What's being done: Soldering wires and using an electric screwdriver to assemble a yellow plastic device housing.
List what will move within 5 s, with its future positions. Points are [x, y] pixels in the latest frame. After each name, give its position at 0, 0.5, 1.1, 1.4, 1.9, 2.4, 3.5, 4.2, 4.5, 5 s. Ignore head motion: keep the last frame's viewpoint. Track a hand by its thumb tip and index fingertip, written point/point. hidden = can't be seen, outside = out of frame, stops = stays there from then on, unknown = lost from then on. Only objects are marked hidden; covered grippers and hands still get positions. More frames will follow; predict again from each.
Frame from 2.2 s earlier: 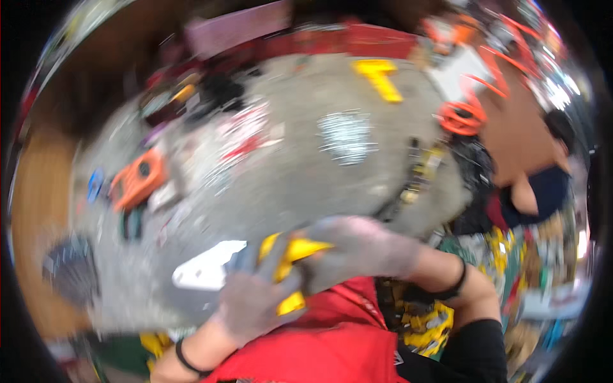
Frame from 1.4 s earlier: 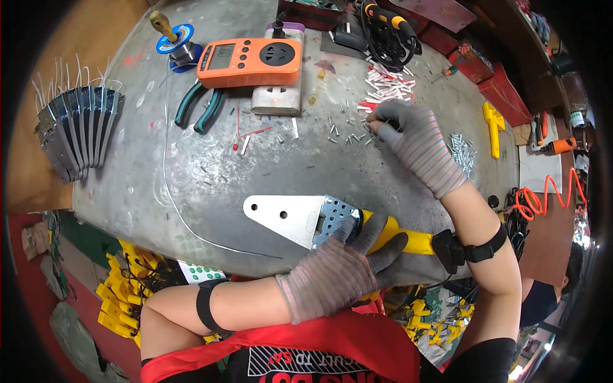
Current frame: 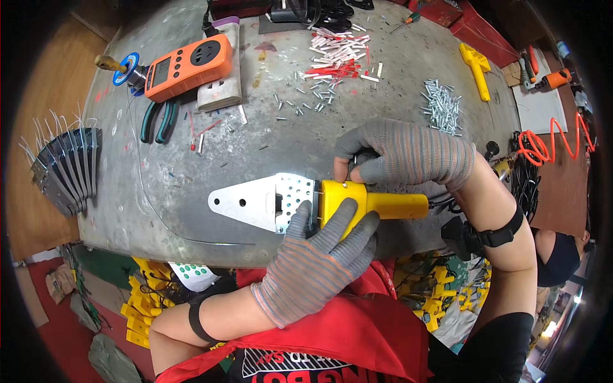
yellow pipe welder with metal heating plate and cord: [333, 203] [326, 201] [326, 201] [328, 201] [335, 203] [338, 203] [346, 202] [327, 202] [331, 198] [324, 197]
gold pneumatic screwdriver with orange hose: [499, 170] [499, 170] [499, 170] [499, 170] [499, 170] [499, 170] [481, 168] [511, 198] [531, 208] [519, 218]
left hand: [351, 262]/[363, 243] [339, 268]/[357, 243] [337, 270]/[354, 243] [338, 268]/[356, 242] [340, 269]/[349, 231] [273, 119]/[273, 107] [346, 230]/[375, 205] [363, 215]/[377, 186] [407, 215]/[414, 193] [400, 211]/[396, 194]
right hand: [358, 181]/[347, 174] [419, 200]/[412, 191] [418, 195]/[415, 190] [412, 221]/[417, 207] [436, 218]/[432, 206] [404, 269]/[406, 263] [475, 171]/[485, 167] [500, 201]/[511, 186] [516, 206]/[523, 184] [525, 214]/[503, 165]

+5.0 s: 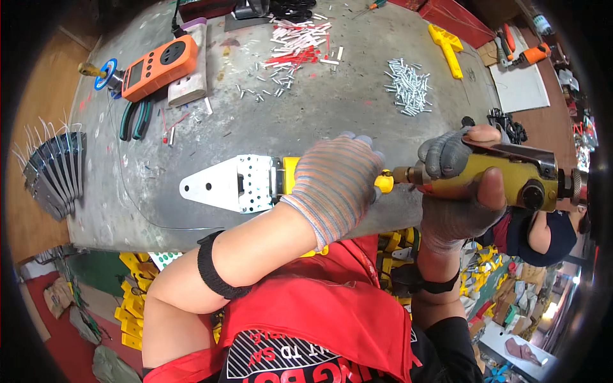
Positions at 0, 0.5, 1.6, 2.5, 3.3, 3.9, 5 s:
yellow pipe welder with metal heating plate and cord: [292, 180] [301, 179] [314, 175] [313, 154] [318, 155] [323, 154] [346, 208]
gold pneumatic screwdriver with orange hose: [493, 179] [487, 183] [469, 171] [356, 300] [400, 262] [409, 285] [485, 160]
left hand: [369, 188]/[364, 172] [369, 188]/[369, 171] [313, 242]/[333, 223] [315, 219]/[346, 186] [329, 219]/[353, 189] [336, 223]/[340, 207] [288, 255]/[256, 213]
right hand: [498, 170]/[468, 126] [509, 183]/[476, 123] [490, 180]/[448, 104] [350, 363]/[342, 222] [376, 296]/[398, 216] [377, 358]/[395, 249] [417, 115]/[422, 102]

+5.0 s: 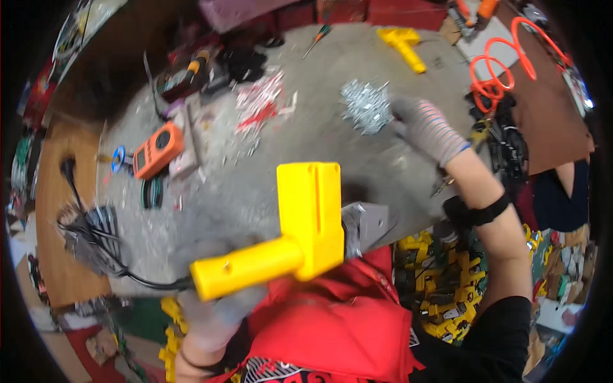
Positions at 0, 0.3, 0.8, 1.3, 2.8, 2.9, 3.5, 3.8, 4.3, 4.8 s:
yellow pipe welder with metal heating plate and cord: [311, 239] [298, 233] [299, 243] [303, 235] [303, 237] [303, 237] [302, 233] [296, 230] [298, 234] [300, 238]
gold pneumatic screwdriver with orange hose: [474, 142] [474, 142] [474, 142] [474, 142] [474, 142] [474, 142] [474, 142] [485, 151] [431, 172] [405, 186]
left hand: [259, 283]/[226, 254] [239, 252]/[245, 247] [324, 263]/[319, 201] [332, 260]/[320, 187] [326, 261]/[337, 197] [327, 260]/[337, 197] [317, 242]/[316, 199] [311, 241]/[303, 204] [311, 239]/[306, 202] [322, 242]/[317, 200]
right hand: [393, 126]/[395, 111] [400, 119]/[395, 103] [343, 243]/[347, 230] [334, 240]/[330, 219] [336, 261]/[334, 244] [334, 261]/[332, 244] [468, 169]/[485, 157] [477, 147]/[493, 148] [418, 163]/[405, 157] [426, 170]/[415, 158]

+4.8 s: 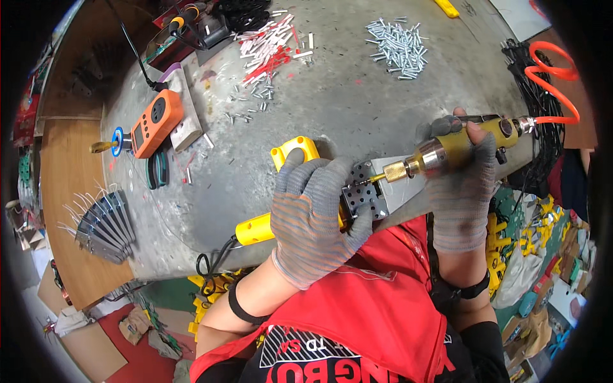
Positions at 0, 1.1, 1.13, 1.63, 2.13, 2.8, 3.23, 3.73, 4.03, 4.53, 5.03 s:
yellow pipe welder with metal heating plate and cord: [330, 206] [318, 209] [318, 209] [314, 195] [312, 199] [316, 202] [330, 223] [337, 225] stops
gold pneumatic screwdriver with orange hose: [458, 146] [447, 146] [447, 147] [463, 166] [460, 165] [497, 137] [443, 153] [441, 154] [436, 152] [446, 172] [443, 175]
left hand: [355, 208]/[350, 160] [350, 204]/[346, 146] [351, 203]/[346, 146] [362, 212]/[368, 172] [368, 218]/[373, 172] [300, 238]/[282, 200] [299, 252]/[285, 221] [299, 252]/[285, 221] [302, 255]/[285, 218] [301, 255]/[283, 225] [305, 254]/[288, 222]
right hand: [474, 126]/[459, 110] [465, 125]/[436, 109] [461, 126]/[436, 109] [482, 144]/[457, 126] [482, 147]/[456, 131] [529, 129]/[490, 92] [463, 127]/[442, 116] [457, 127]/[440, 120] [454, 122]/[433, 116] [466, 142]/[443, 131] [463, 144]/[440, 134]

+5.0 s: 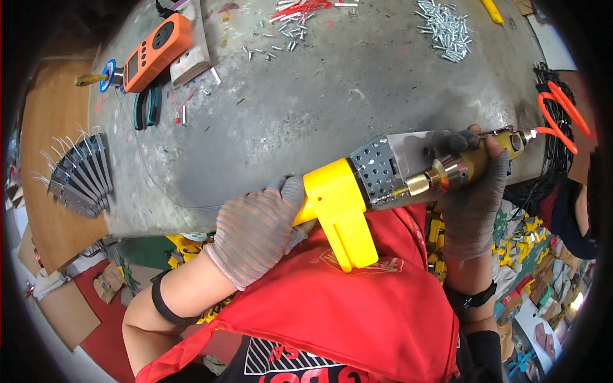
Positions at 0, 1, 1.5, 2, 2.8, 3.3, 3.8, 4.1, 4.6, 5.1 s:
yellow pipe welder with metal heating plate and cord: [335, 191] [46, 291] [128, 213] [128, 213] [128, 213] [125, 215] [198, 252] [164, 259] hidden hidden
gold pneumatic screwdriver with orange hose: [469, 165] [525, 112] stops
white sheet of green stickers: hidden [126, 319] [154, 277] [175, 251] [190, 251] [200, 247] [200, 247] [200, 247] [200, 247] hidden
right hand: [494, 139]/[473, 124] [194, 108]/[193, 88] [175, 20]/[182, 9] [161, 57]/[180, 45] [164, 200]/[174, 194] [62, 113]/[72, 88] [170, 116]/[151, 62] [235, 214]/[219, 155] [364, 167]/[364, 146] [504, 48]/[508, 48]

